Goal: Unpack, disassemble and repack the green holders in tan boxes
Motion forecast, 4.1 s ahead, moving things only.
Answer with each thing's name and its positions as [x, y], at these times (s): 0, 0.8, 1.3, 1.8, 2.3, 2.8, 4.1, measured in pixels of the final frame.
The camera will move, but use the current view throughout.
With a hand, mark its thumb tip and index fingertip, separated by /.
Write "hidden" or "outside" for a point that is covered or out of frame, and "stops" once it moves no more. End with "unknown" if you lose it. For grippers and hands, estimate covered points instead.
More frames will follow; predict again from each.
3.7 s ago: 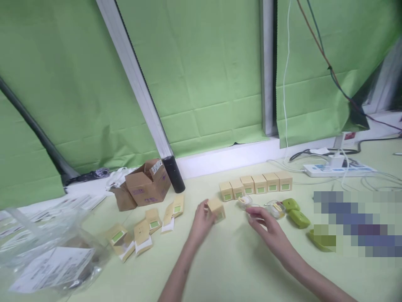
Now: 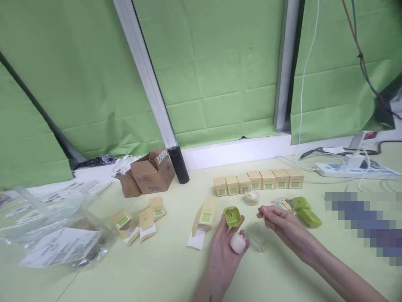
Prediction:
green plastic holder: hidden [248, 227] [251, 230] [250, 232] [260, 232] [255, 230] [264, 248]
white egg-shaped insert: hidden [245, 259] [246, 263] [243, 258] [243, 253] [233, 227] [252, 241]
right hand: [261, 208]/[260, 216] [255, 229]/[249, 236] [259, 232]/[254, 242] [263, 244]/[251, 218] [259, 249]/[255, 222] [251, 242]/[246, 220] [260, 255]/[258, 240]

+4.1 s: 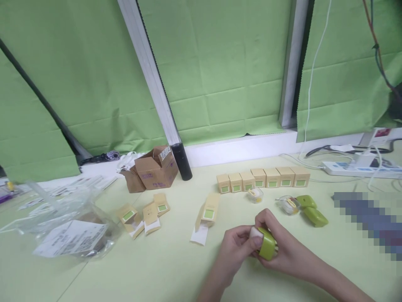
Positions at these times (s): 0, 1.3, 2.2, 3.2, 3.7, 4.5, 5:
tan box with green label: [207, 214] [207, 214] [207, 214] [212, 215] [256, 248] [257, 242] [235, 224]
green plastic holder: [267, 245] [248, 232] [263, 225] [257, 236] [268, 209] hidden hidden
white egg-shaped insert: [256, 237] [243, 230] [254, 222] hidden hidden hidden hidden
clear plastic cover: [267, 237] [267, 237] [267, 237] [255, 247] [259, 205] hidden hidden
left hand: [263, 239]/[268, 237] [247, 226]/[250, 224] [239, 220]/[245, 221] [215, 215]/[204, 203] [266, 270]/[261, 232] [261, 246]/[257, 219] [236, 218]/[240, 213]
right hand: [263, 251]/[261, 237] [258, 241]/[249, 239] [259, 231]/[251, 211] [259, 247]/[247, 221] [262, 205]/[262, 204] [263, 210]/[260, 219] [256, 230]/[251, 216]

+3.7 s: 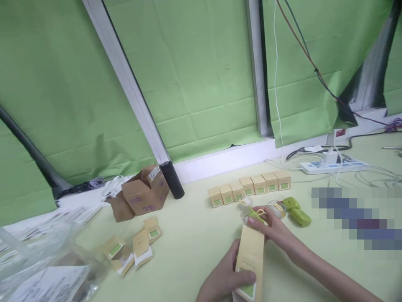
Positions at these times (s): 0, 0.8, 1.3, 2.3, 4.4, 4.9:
tan box with green label: [250, 262] [250, 254] [228, 239] [231, 239] [201, 203] [201, 203]
tan box with green label: [146, 239] [146, 239] [146, 239] [146, 239] hidden [211, 239]
tan box with green label: [117, 253] [117, 253] [117, 253] [117, 253] hidden [177, 246]
left hand: [260, 282]/[253, 243] [253, 258]/[248, 230] [228, 232]/[233, 226] [229, 233]/[234, 230] unknown
right hand: [250, 216]/[251, 214] [253, 220]/[252, 229] [248, 242]/[243, 229] [247, 258]/[232, 249] [250, 228]/[244, 227] [274, 214]/[269, 200]

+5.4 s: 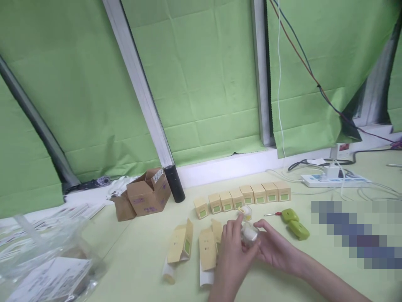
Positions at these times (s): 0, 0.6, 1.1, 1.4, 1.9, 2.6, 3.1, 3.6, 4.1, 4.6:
green plastic holder: [298, 230] [297, 228] [241, 232] [231, 229] [231, 232] [231, 233] [238, 233] [245, 239] [248, 240] [250, 244]
white egg-shaped insert: [249, 233] [257, 256] [259, 235] [265, 232] [269, 224] [266, 236] [267, 231] [267, 236] [268, 241] [268, 246]
clear plastic cover: [249, 237] [259, 257] [254, 265] stops
left hand: [260, 247]/[246, 217] [262, 271]/[252, 245] [236, 235]/[245, 229] [229, 234]/[233, 231] [230, 233]/[232, 233] [230, 234]/[234, 232] [234, 234]/[240, 233] [241, 236]/[252, 241] [243, 239]/[250, 239] [249, 243]/[247, 251]
right hand: [251, 225]/[242, 240] [291, 229]/[304, 230] [251, 226]/[254, 238] [256, 223]/[258, 226] [261, 224]/[263, 221] [256, 239]/[254, 232] [252, 229]/[248, 228] [252, 241]/[249, 247] [256, 239]/[255, 247] [256, 242]/[260, 251]

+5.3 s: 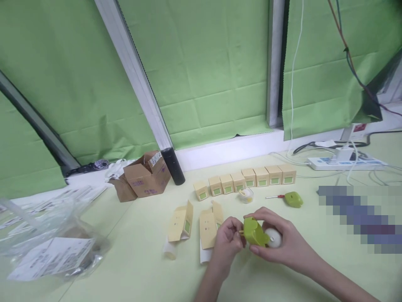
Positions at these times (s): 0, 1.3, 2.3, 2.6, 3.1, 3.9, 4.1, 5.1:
green plastic holder: [255, 233] [239, 215] hidden hidden hidden [271, 221] [258, 234] [258, 236]
white egg-shaped insert: [273, 238] [270, 211] [252, 231] [254, 233] [251, 237] [261, 222] hidden hidden
left hand: [247, 229]/[240, 236] [236, 217]/[239, 206] [243, 223]/[254, 224] [244, 224]/[256, 226] [245, 226]/[255, 232] [264, 260]/[247, 220] [263, 258]/[247, 223] [220, 220]/[206, 207]
right hand: [254, 245]/[245, 222] [265, 217]/[266, 200] [250, 239]/[241, 223] [253, 239]/[242, 222] [253, 240]/[235, 224] [258, 228]/[251, 208] [257, 249]/[246, 227] [252, 249]/[243, 229]

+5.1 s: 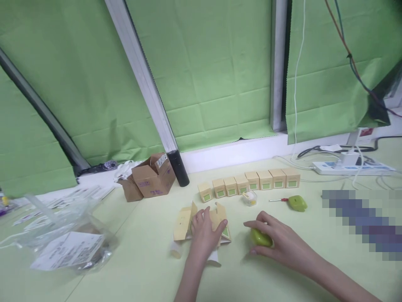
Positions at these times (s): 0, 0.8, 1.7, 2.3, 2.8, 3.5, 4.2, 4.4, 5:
tan box with green label: [215, 226] [230, 223] [250, 239] [255, 242] [253, 239] [234, 228] [235, 228] [240, 230] [247, 234]
green plastic holder: [261, 237] [264, 239] [266, 210] [267, 218] hidden hidden hidden hidden hidden
left hand: [224, 221]/[211, 208] [230, 224]/[221, 207] [248, 239]/[238, 217] [254, 246]/[250, 225] [250, 237]/[246, 225] [233, 222]/[237, 219] [235, 225]/[238, 222] [242, 230]/[242, 224] [257, 253]/[242, 227]
right hand: [255, 249]/[247, 230] [257, 248]/[252, 236] [260, 214]/[255, 206] [263, 207]/[259, 213] [256, 220]/[263, 227] [256, 256]/[245, 225] [250, 260]/[241, 253] [250, 253]/[249, 246] [254, 226]/[249, 227]

